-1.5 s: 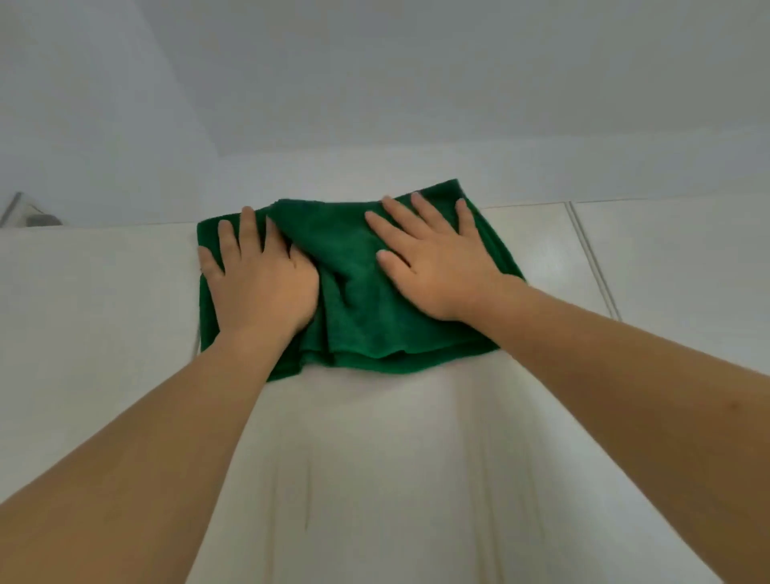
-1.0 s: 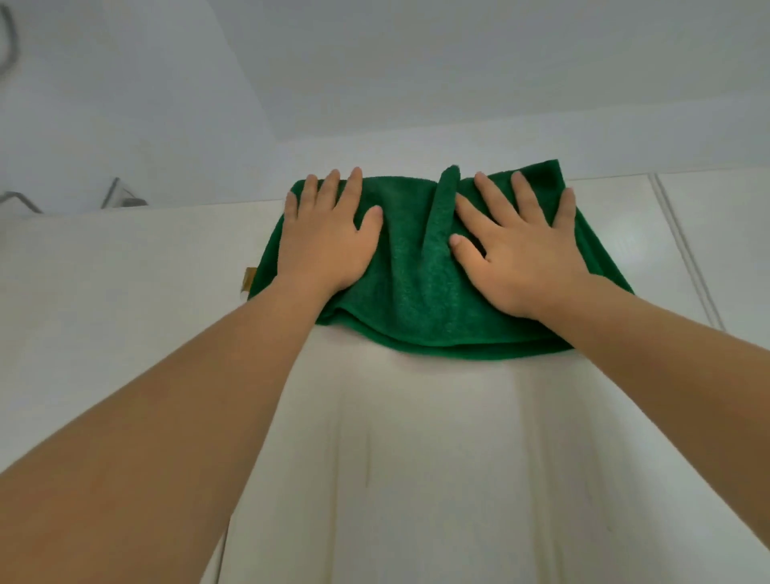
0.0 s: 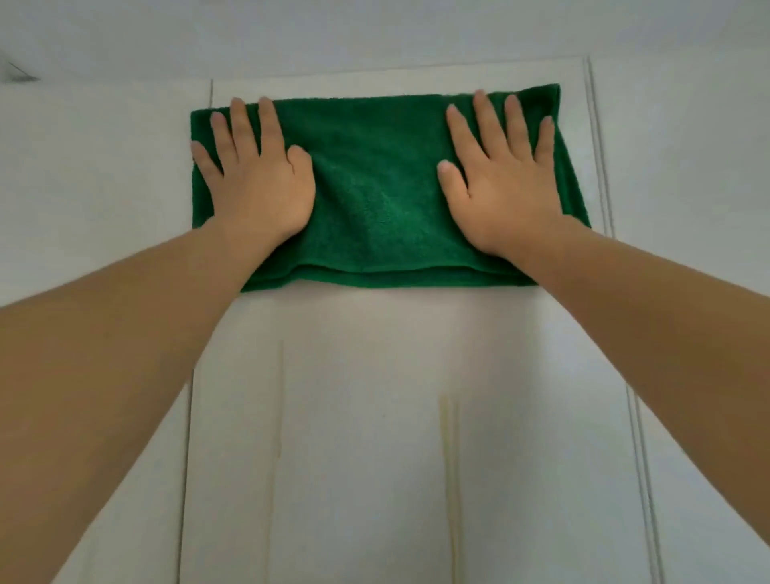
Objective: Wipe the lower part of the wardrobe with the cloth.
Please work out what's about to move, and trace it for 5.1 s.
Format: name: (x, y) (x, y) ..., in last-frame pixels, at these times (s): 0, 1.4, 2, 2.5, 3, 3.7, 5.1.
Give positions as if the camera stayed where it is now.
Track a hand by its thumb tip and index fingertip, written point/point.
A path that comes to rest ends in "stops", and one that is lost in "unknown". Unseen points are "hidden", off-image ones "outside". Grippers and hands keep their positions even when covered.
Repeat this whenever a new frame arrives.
green cloth: (383, 190) (359, 341) (396, 371) (411, 373) (413, 382) (334, 537) (468, 563)
left hand: (286, 151)/(254, 104) (283, 303)/(259, 248) (284, 386)/(242, 327) (308, 386)/(257, 329) (325, 396)/(283, 332) (260, 412)/(236, 340) outside/(334, 521)
right hand: (445, 165)/(456, 113) (388, 322)/(418, 259) (450, 323)/(460, 260) (497, 333)/(510, 273) (492, 318)/(521, 255) (394, 560)/(416, 480) (530, 471)/(559, 406)

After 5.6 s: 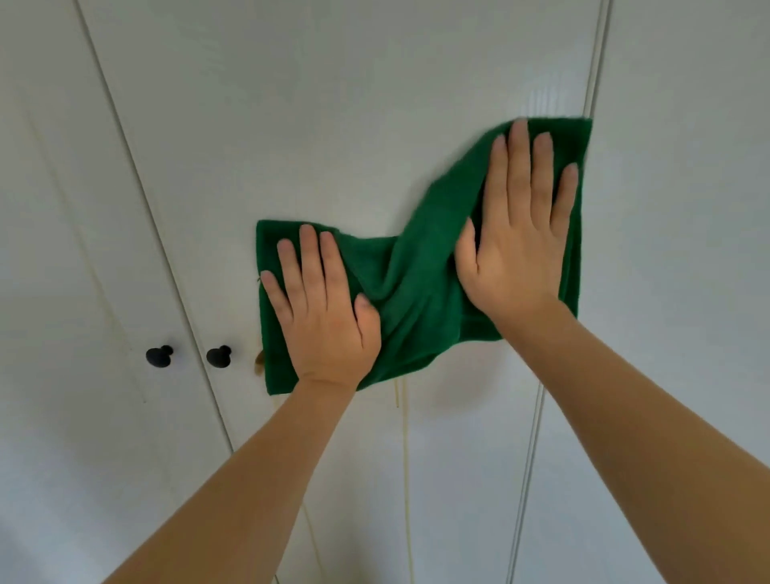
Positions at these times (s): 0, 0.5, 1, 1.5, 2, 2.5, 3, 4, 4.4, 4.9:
green cloth: (421, 275) (422, 303) (415, 309) (395, 429) (394, 420) (400, 413) (402, 427) (364, 429) (431, 368) (432, 390)
left hand: (354, 293)/(317, 232) (355, 292)/(318, 234) (356, 287)/(324, 234) (336, 431)/(304, 392) (332, 404)/(283, 363) (333, 377)/(273, 333) (350, 422)/(345, 371) (316, 425)/(269, 394) (374, 348)/(316, 300) (379, 382)/(335, 336)
right hand: (471, 211)/(512, 142) (472, 252)/(512, 190) (458, 290)/(491, 232) (439, 400)/(472, 355) (435, 404)/(469, 363) (435, 405)/(468, 362) (430, 410)/(454, 364) (380, 411)/(387, 366) (471, 368)/(502, 318) (472, 382)/(513, 341)

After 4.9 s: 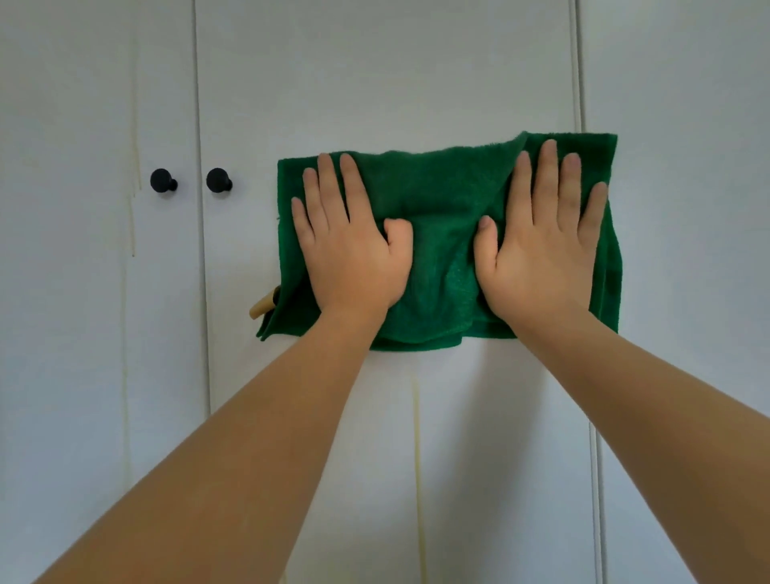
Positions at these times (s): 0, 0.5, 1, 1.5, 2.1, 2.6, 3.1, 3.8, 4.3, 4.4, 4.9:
green cloth: (445, 243) (391, 334) (340, 326) (324, 470) (419, 306) (424, 320) (423, 348) (419, 447) (413, 543) (412, 544) (409, 549)
left hand: (381, 223)/(337, 164) (341, 311)/(316, 239) (268, 315)/(232, 252) (266, 443)/(228, 385) (337, 280)/(274, 237) (343, 308)/(290, 256) (346, 342)/(298, 284) (349, 427)/(308, 366) (351, 502)/(313, 443) (349, 501)/(313, 443) (345, 499)/(301, 443)
right hand: (492, 216)/(535, 154) (431, 302)/(470, 240) (379, 311)/(406, 249) (359, 445)/(379, 383) (468, 297)/(485, 232) (474, 301)/(496, 237) (479, 332)/(509, 268) (469, 425)/(496, 363) (458, 513)/(479, 451) (457, 513)/(477, 451) (456, 518)/(478, 460)

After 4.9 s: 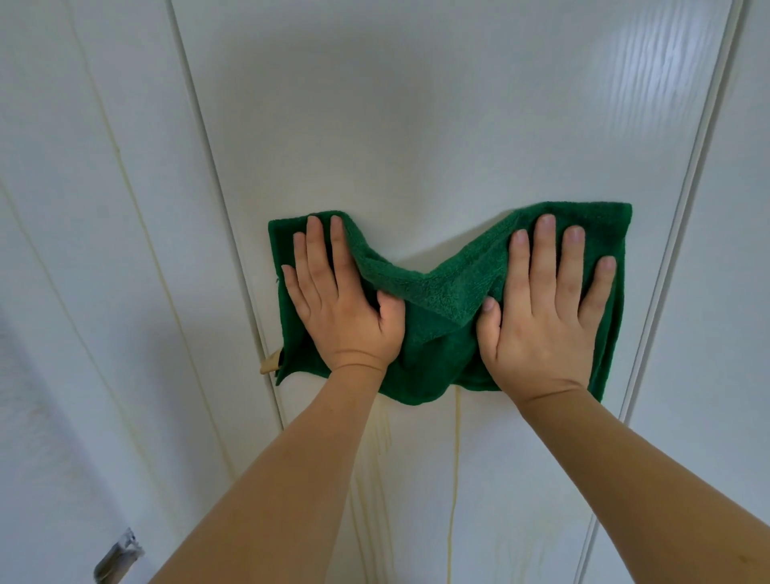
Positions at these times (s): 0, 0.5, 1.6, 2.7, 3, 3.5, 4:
green cloth: (445, 313) (446, 313) (433, 336) (428, 340) (428, 350) (414, 300) (424, 338)
left hand: (378, 276)/(326, 220) (371, 281)/(312, 226) (337, 364)/(281, 352) (331, 337)/(286, 297) (334, 355)/(284, 323) (379, 239)/(354, 161) (368, 285)/(337, 222)
right hand: (496, 287)/(530, 223) (495, 288)/(529, 227) (466, 317)/(471, 258) (470, 321)/(473, 260) (465, 332)/(470, 275) (454, 357)/(492, 317) (482, 340)/(488, 281)

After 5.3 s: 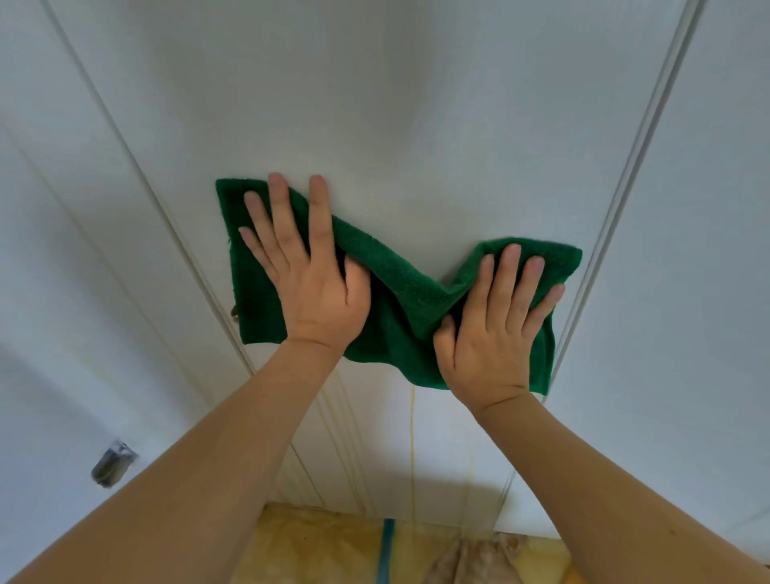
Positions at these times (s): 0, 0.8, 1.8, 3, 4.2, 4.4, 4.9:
green cloth: (403, 307) (365, 274) (359, 332) (439, 350) (457, 404) (449, 386) (429, 410)
left hand: (345, 242)/(309, 181) (298, 240)/(272, 223) (310, 369)/(273, 351) (362, 339)/(318, 326) (392, 387)/(345, 368) (396, 386)/(345, 368) (378, 388)/(334, 379)
right hand: (456, 304)/(493, 250) (380, 266)/(381, 209) (358, 341)/(335, 301) (462, 356)/(473, 313) (488, 404)/(495, 368) (477, 378)/(475, 336) (455, 405)/(444, 376)

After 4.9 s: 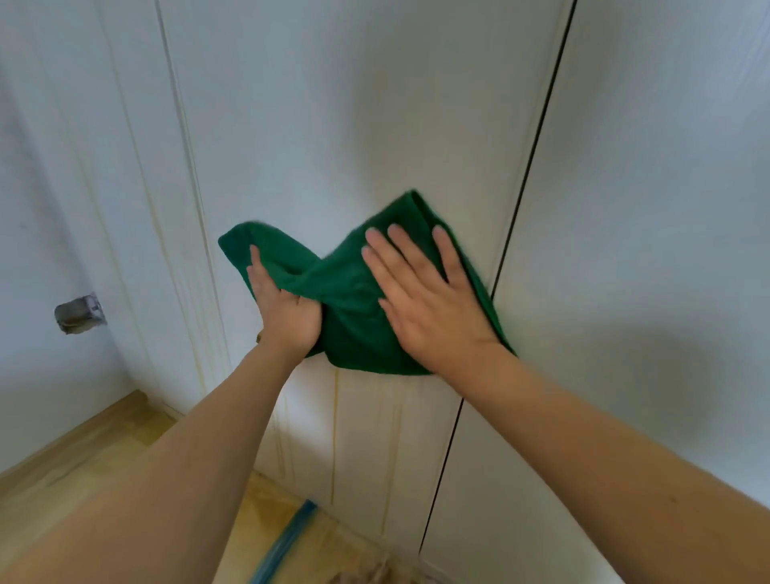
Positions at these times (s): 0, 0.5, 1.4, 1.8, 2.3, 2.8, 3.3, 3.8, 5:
green cloth: (361, 301) (341, 328) (306, 263) (317, 293) (316, 335) (318, 301) (365, 328) (371, 329) (339, 314)
left hand: (312, 252)/(281, 251) (304, 285)/(264, 250) (258, 267)/(230, 254) (286, 311)/(280, 293) (308, 396)/(283, 385) (273, 317)/(251, 300) (368, 405)/(326, 378) (375, 408)/(342, 392) (301, 369)/(270, 366)
right hand: (384, 285)/(376, 230) (376, 336)/(358, 289) (301, 250)/(285, 194) (300, 269)/(280, 221) (298, 296)/(266, 258) (319, 277)/(298, 237) (350, 296)/(322, 256) (354, 292)/(323, 262) (344, 296)/(317, 260)

